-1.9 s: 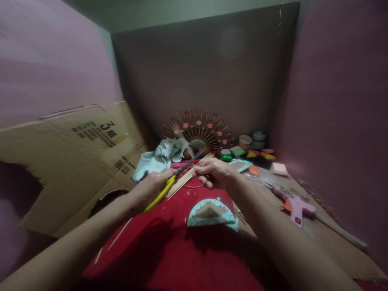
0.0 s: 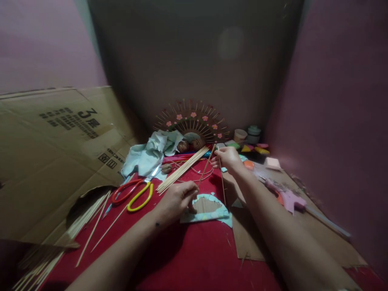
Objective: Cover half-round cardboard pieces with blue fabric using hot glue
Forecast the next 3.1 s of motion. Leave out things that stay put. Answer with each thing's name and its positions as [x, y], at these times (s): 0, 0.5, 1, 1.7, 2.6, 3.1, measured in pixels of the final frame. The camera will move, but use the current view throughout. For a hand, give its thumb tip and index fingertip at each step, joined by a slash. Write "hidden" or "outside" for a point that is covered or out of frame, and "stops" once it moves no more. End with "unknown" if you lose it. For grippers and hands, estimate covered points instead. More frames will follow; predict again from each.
short bamboo stick: [206, 167] [202, 166] [201, 156] [203, 160] stops
long bamboo skewer: hidden hidden hidden [188, 155] [200, 137] [198, 135]
left hand: [198, 193]/[196, 200] [195, 190]/[197, 198] [191, 174]/[193, 176] [178, 169]/[176, 172] [200, 174]/[201, 177] [201, 177]/[200, 181]
right hand: [216, 152]/[214, 154] [201, 159]/[194, 157] [201, 152]/[194, 152] [199, 154]/[199, 157] [196, 157]/[195, 158] [195, 159]/[197, 161]

